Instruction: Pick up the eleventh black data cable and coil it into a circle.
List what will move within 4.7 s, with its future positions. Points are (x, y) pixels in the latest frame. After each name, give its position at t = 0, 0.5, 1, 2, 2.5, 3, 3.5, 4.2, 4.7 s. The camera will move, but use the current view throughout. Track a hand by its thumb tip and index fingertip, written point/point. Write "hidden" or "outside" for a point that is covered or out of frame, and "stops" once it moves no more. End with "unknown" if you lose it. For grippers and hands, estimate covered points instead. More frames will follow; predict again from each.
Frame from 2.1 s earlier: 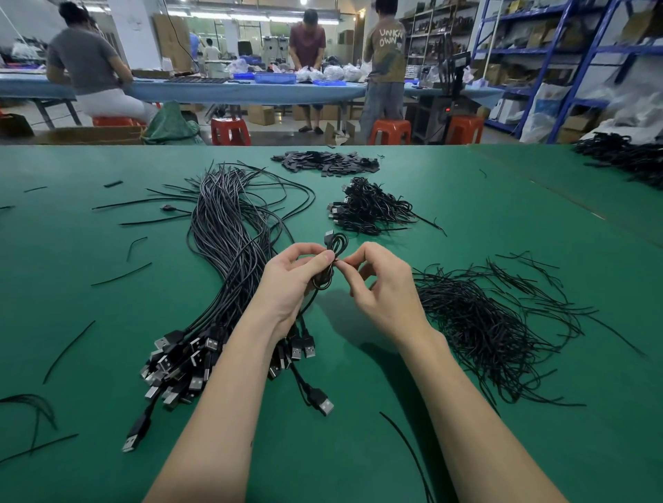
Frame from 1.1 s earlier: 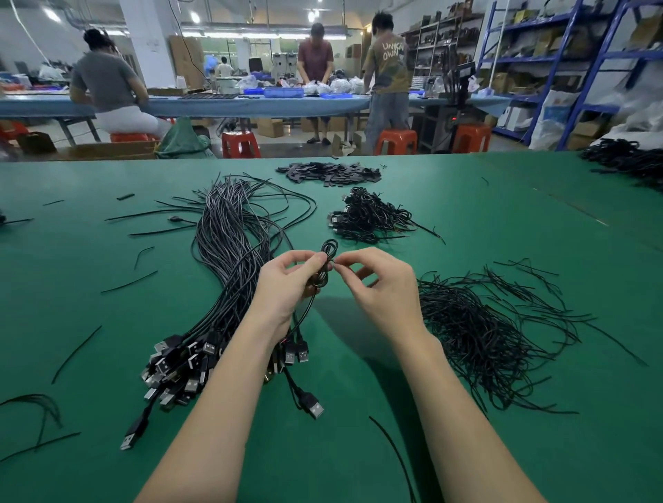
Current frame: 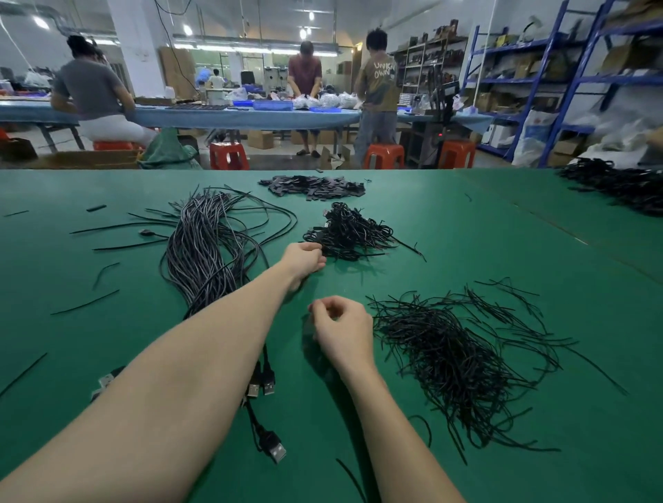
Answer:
black USB data cable: hidden hidden (257, 353) (273, 248) (273, 323) (294, 276) (279, 305) (252, 269) (285, 308)
left hand: (317, 255)/(320, 251) (287, 290)/(295, 298) (278, 288)/(289, 298) (285, 249)/(278, 276) (245, 239)/(218, 271) (288, 259)/(311, 273) (295, 280)/(310, 324) (242, 234)/(284, 236) (298, 279)/(322, 312)
right hand: (317, 301)/(309, 312) (312, 307)/(305, 319) (259, 354)/(276, 350) (304, 265)/(271, 311) (305, 346)/(310, 364) (292, 283)/(298, 298) (298, 297)/(308, 294) (276, 318)/(269, 344) (326, 280)/(316, 285)

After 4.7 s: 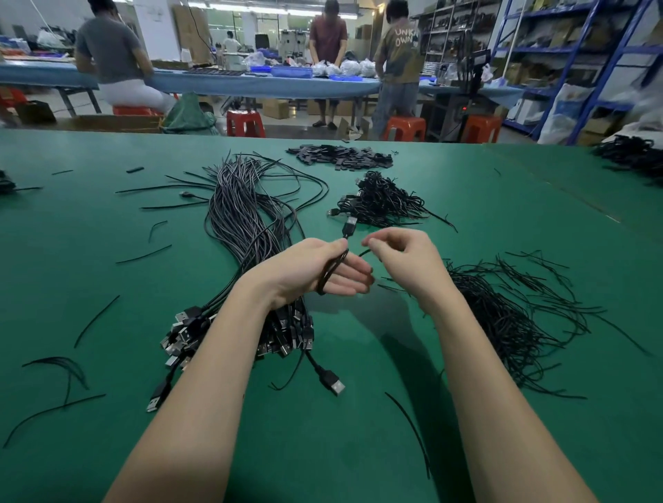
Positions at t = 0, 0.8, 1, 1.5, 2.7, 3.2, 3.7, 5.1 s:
black USB data cable: (333, 265) (346, 267) (349, 272) (358, 254) (349, 250) (356, 237) (362, 235) (346, 248)
black twist tie: hidden hidden hidden hidden (385, 274) (344, 244) (345, 240) (360, 247)
left hand: (346, 239)/(368, 271) (358, 230)/(371, 250) (367, 245)/(379, 267) (357, 241)/(372, 248) (343, 247)/(341, 246) (343, 250)/(347, 253) (348, 238)/(350, 250) (353, 253)/(361, 246)
right hand: (371, 241)/(362, 246) (369, 251)/(352, 237) (368, 256)/(356, 247) (368, 231)/(363, 223) (394, 281)/(397, 283) (359, 251)/(350, 248) (360, 249)/(353, 243) (367, 250)/(364, 249)

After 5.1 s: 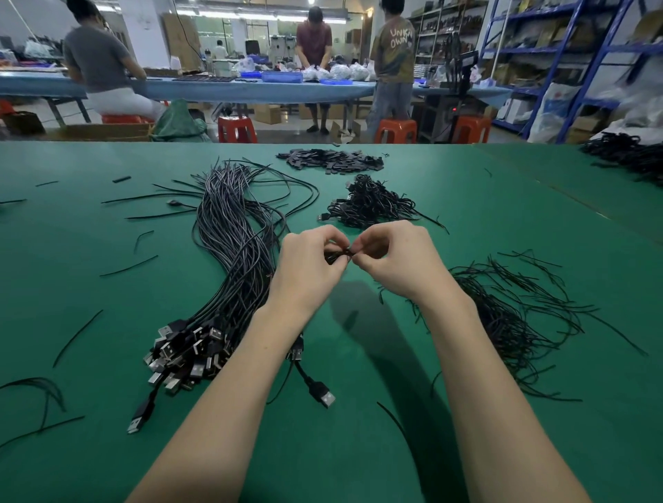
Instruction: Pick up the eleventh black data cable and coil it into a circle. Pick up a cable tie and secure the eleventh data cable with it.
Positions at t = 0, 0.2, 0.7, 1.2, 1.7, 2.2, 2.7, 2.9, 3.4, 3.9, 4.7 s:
black USB data cable: (335, 254) (333, 253) (338, 251) (351, 235) (331, 249) (321, 252) (322, 253) (321, 253) (328, 248) (330, 255) (351, 200)
black twist tie: (349, 252) (346, 248) (355, 238) (357, 240) (337, 244) (333, 248) (330, 251) (331, 255) (338, 249) (335, 261) hidden
left hand: (342, 259)/(350, 251) (341, 254)/(348, 245) (349, 252)/(353, 240) (348, 246)/(346, 226) (337, 245)/(336, 240) (327, 247)/(327, 250) (328, 250)/(326, 253) (326, 253)/(323, 256) (334, 248)/(327, 237) (332, 257)/(328, 253) (353, 201)/(360, 207)
right hand: (356, 255)/(352, 255) (348, 250)/(350, 249) (358, 240)/(356, 241) (354, 245)/(353, 247) (341, 243)/(341, 241) (335, 260)/(335, 236) (333, 255)/(333, 247) (337, 259)/(336, 255) (339, 253)/(341, 256) (339, 265)/(340, 270) (354, 256)/(350, 281)

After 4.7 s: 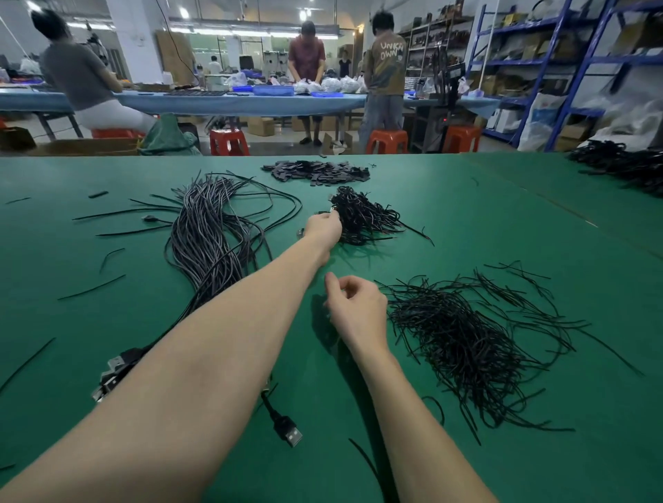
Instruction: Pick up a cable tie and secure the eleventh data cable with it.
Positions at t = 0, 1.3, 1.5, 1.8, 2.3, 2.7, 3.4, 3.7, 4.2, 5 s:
black USB data cable: hidden (308, 301) (329, 263) (293, 213) (299, 277) (311, 259) (292, 279) (308, 305) (271, 238) (305, 305)
left hand: (333, 214)/(341, 220) (303, 280)/(310, 309) (322, 265)/(310, 303) (307, 219)/(293, 256) (306, 232)/(297, 274) (305, 242)/(319, 279) (307, 251)/(312, 291) (286, 237)/(310, 259) (247, 204)/(293, 202) (314, 268)/(331, 306)
right hand: (331, 272)/(327, 299) (312, 295)/(308, 294) (329, 243)/(327, 251) (317, 243)/(274, 267) (325, 302)/(321, 307) (307, 259)/(316, 263) (338, 278)/(327, 299) (316, 258)/(310, 266) (314, 266)/(289, 288) (348, 245)/(345, 238)

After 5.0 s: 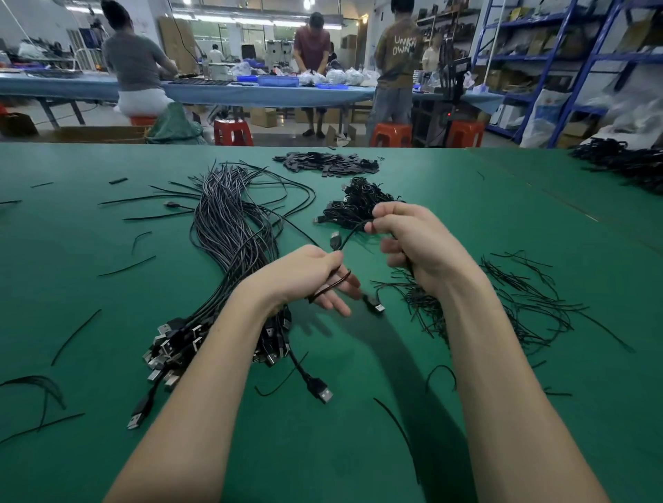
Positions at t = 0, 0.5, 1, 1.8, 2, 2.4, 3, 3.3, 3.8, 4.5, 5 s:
black USB data cable: (333, 282) (329, 245) (345, 256) (358, 248) (360, 252) (333, 247) (345, 257) (339, 259) (337, 264) (325, 252) (353, 287)
black twist tie: hidden hidden hidden hidden hidden hidden (366, 279) (352, 243) (331, 255) (327, 253) (364, 268)
left hand: (341, 249)/(355, 284) (308, 213)/(313, 228) (335, 218)/(340, 244) (357, 247)/(365, 263) (350, 239)/(350, 249) (320, 247)/(322, 250) (333, 259)/(336, 260) (328, 262)/(330, 265) (326, 259)/(328, 266) (317, 252)/(320, 256) (360, 276)/(349, 278)
right hand: (373, 228)/(371, 222) (337, 285)/(331, 289) (345, 234)/(346, 235) (350, 232)/(356, 241) (358, 232)/(361, 247) (344, 276)/(335, 295) (369, 281)/(366, 282) (362, 241)/(353, 260) (341, 257)/(334, 261) (338, 260)/(330, 254) (367, 282)/(363, 260)

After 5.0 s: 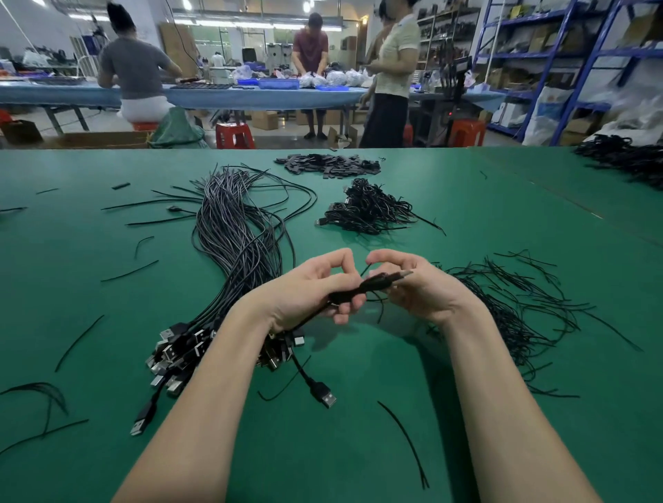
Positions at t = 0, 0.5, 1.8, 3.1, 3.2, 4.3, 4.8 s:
black USB data cable: (354, 289) (358, 286) (333, 260) (328, 259) (319, 263) (321, 256) (324, 258)
black twist tie: (365, 271) (354, 272) (341, 246) (338, 246) (333, 250) stops
left hand: (361, 279)/(350, 280) (349, 283)/(344, 283) (339, 242)/(329, 244) (334, 244)/(331, 239) (325, 247)/(325, 245) stops
right hand: (369, 285)/(364, 262) (364, 268)/(354, 259) (344, 245)/(347, 243) (343, 252)/(344, 241) (344, 254)/(332, 240) (334, 248)/(334, 253) (334, 256)/(335, 251)

